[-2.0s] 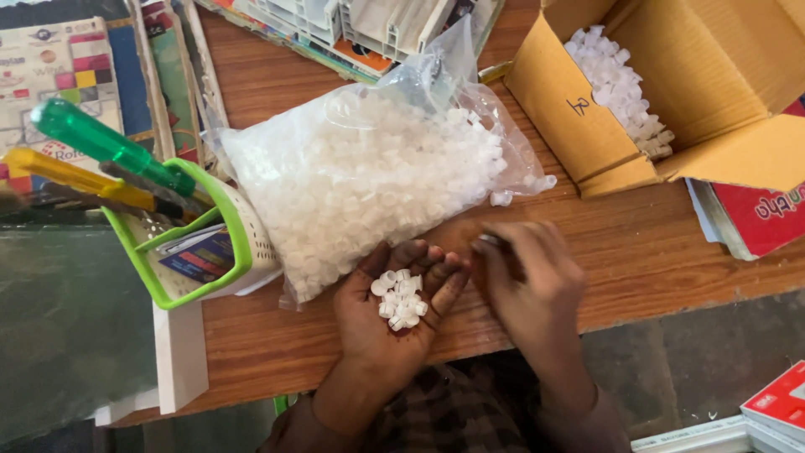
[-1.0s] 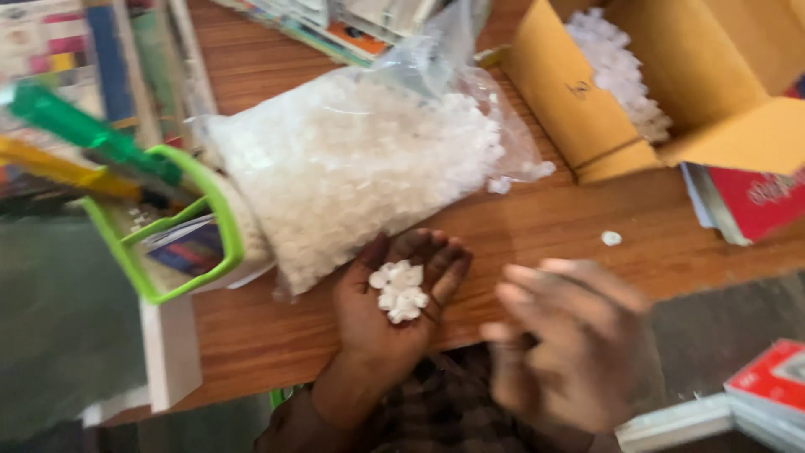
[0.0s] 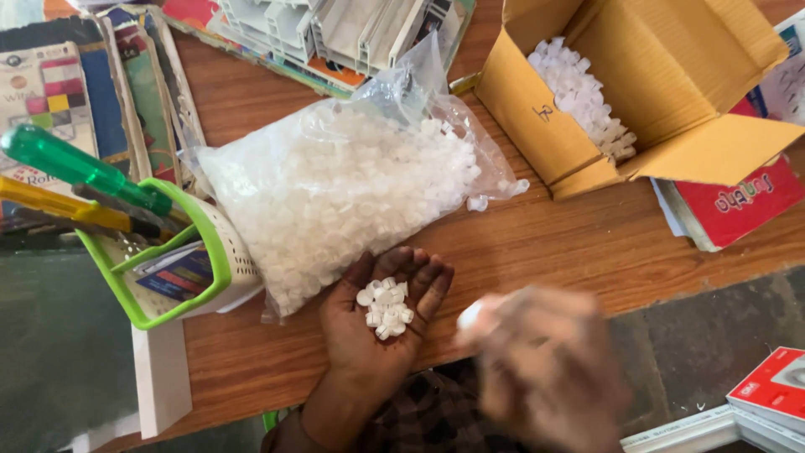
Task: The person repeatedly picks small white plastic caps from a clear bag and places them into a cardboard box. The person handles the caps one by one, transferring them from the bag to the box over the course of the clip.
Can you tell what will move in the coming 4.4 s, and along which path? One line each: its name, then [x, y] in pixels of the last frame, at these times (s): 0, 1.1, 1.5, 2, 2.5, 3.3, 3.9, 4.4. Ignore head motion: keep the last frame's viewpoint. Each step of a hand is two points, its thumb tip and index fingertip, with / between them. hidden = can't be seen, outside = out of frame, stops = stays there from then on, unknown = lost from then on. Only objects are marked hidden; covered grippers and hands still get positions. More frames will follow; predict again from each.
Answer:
small white plastic cap: [478, 203] [424, 258] [397, 285] [430, 314] [419, 296] stops
small white plastic cap: [521, 186] [521, 186] [521, 186] [521, 186] [521, 186] [534, 201] [547, 215] [529, 226]
right hand: [475, 329]/[477, 323] [502, 242]/[507, 236] [399, 302]/[395, 293] [419, 319]/[434, 314] [440, 290]/[453, 287] [507, 199]/[512, 179] [543, 219]/[558, 205] [523, 241]/[531, 228]

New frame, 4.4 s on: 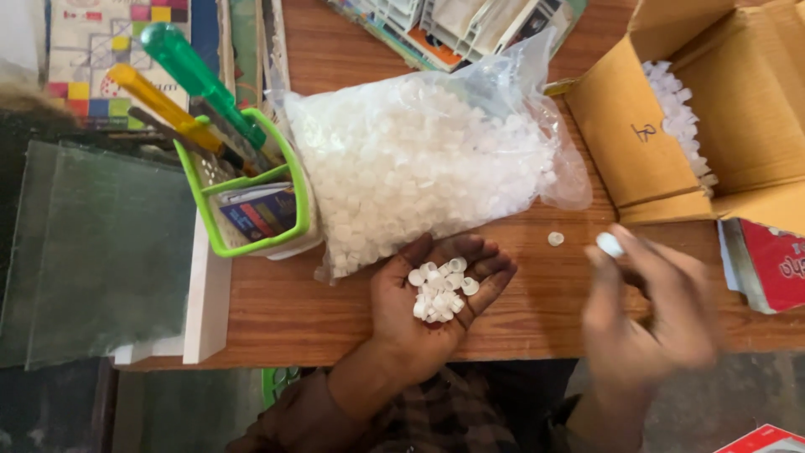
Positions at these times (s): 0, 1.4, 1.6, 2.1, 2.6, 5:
clear plastic bag of caps: [425, 160] [425, 160] [425, 160] [425, 160] [425, 160] [401, 168]
small white plastic cap: [610, 244] [439, 257] [433, 256] [441, 256] hidden hidden
small white plastic cap: [555, 238] [555, 238] [558, 238] [573, 301] hidden hidden
left hand: [422, 234]/[472, 245] [430, 239]/[480, 239] [425, 237]/[472, 237] [429, 236]/[477, 235] [456, 222]/[457, 266] unknown
right hand: [600, 258]/[617, 246] [588, 253]/[603, 245] [553, 244]/[567, 225] [571, 300]/[590, 292] [705, 417]/[718, 401] [488, 164]/[481, 124]

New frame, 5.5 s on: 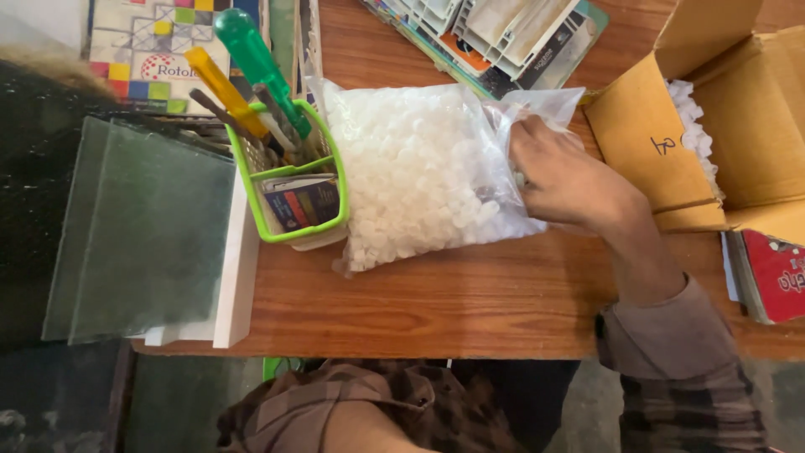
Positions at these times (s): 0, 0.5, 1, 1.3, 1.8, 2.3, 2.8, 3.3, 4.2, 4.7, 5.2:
handful of white caps: hidden [532, 141] [542, 155] [545, 154] [550, 154] [661, 197] [555, 283] [604, 242] [597, 245] [586, 248] [592, 253]
right hand: [522, 184]/[517, 140] [512, 149]/[517, 137] [517, 112]/[506, 105] [495, 114]/[521, 128] [525, 105]/[524, 129] [669, 112]/[645, 173] [570, 227]/[553, 256] [592, 216]/[596, 226] [629, 215]/[623, 224] [625, 205]/[627, 216] [612, 223]/[632, 227]

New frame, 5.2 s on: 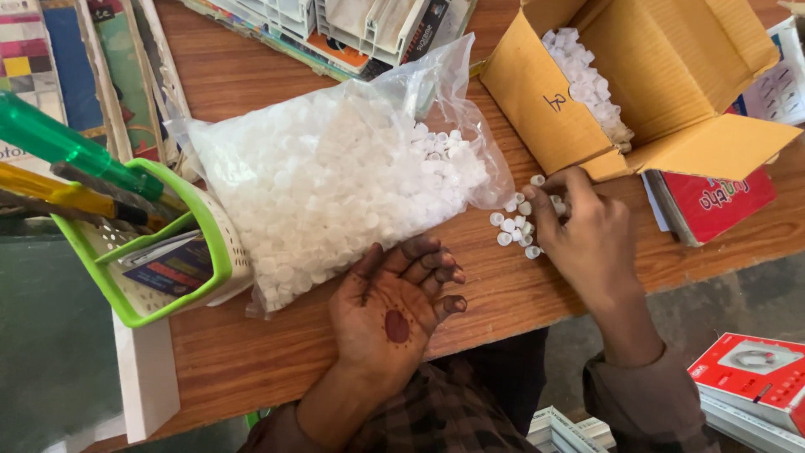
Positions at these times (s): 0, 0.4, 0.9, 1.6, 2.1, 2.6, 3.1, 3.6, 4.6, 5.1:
small white plastic cap: hidden hidden [542, 225] [410, 293] [395, 291] [394, 289] [392, 293] [391, 289] stops
small white plastic cap: hidden hidden hidden [603, 237] [584, 252] [430, 330] [393, 303] [392, 300] stops
small white plastic cap: hidden hidden hidden [551, 247] [551, 247] [551, 247] [551, 247] [557, 309] [396, 300] [396, 299]
left hand: [371, 245]/[432, 247] [374, 244]/[435, 243] [374, 245]/[429, 234] [376, 244]/[428, 227] [367, 246]/[410, 235] [372, 245]/[421, 231] [369, 251]/[412, 241] [367, 249]/[410, 239] [363, 249]/[400, 241] [362, 248]/[401, 243]
right hand: [528, 190]/[549, 189] [550, 205]/[553, 220] [550, 227]/[525, 210] [470, 290]/[466, 263] [582, 259]/[591, 246] [421, 356]/[442, 314] [548, 270]/[567, 240] [539, 306]/[551, 294] [561, 235]/[572, 224] [557, 252]/[573, 238]

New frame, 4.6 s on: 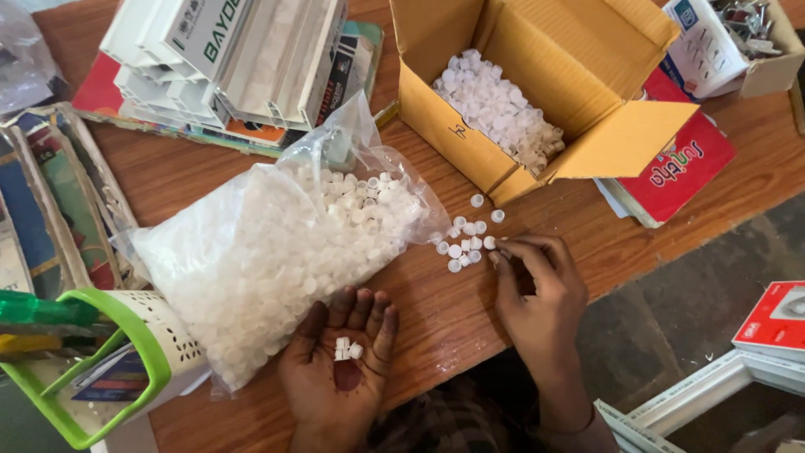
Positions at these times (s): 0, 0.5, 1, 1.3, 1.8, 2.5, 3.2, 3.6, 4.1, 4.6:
small white plastic cap: [494, 257] [499, 264] [461, 321] [338, 359] [344, 372] hidden hidden hidden hidden hidden
small white plastic cap: hidden [503, 248] [503, 248] [503, 248] [502, 249] [343, 348] hidden hidden hidden hidden
small white plastic cap: hidden hidden hidden hidden hidden [480, 253] [514, 238] [323, 385] [326, 353] [325, 352]
small white plastic cap: hidden hidden hidden hidden hidden hidden [460, 264] [460, 264] [460, 264] [488, 286]
right hand: [500, 254]/[506, 242] [500, 272]/[510, 256] [464, 327]/[471, 318] [341, 392]/[343, 362] [500, 256]/[509, 236] [348, 396]/[358, 352] [512, 245]/[521, 236] [326, 414]/[333, 368] [459, 279]/[467, 252] [477, 292]/[493, 281]

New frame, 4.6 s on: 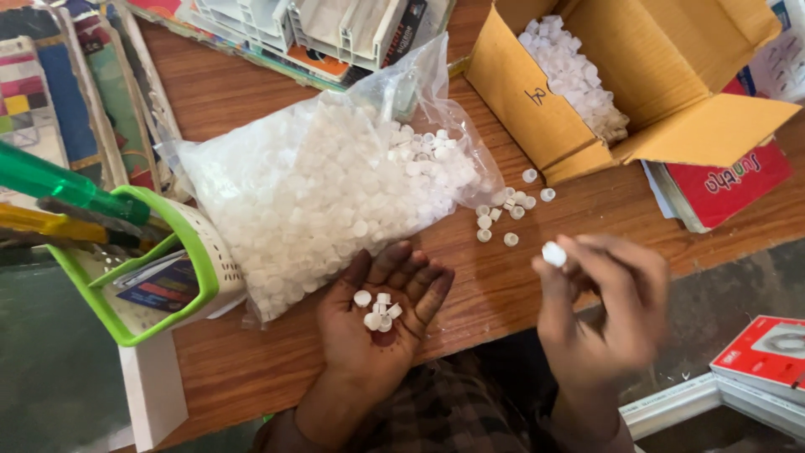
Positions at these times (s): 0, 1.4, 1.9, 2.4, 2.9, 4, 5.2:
small white plastic cap: [511, 239] [383, 306] [394, 328] stops
small white plastic cap: [484, 234] [484, 234] [484, 234] [481, 235] [477, 305] hidden hidden
small white plastic cap: [484, 221] [484, 221] [484, 221] [484, 221] [484, 221] [498, 244] [373, 283]
right hand: [538, 259]/[559, 250] [377, 353]/[401, 309] [474, 250]/[494, 224] [480, 242]/[498, 231] [467, 310]/[485, 293] [483, 252]/[502, 237] [528, 224]/[539, 219]

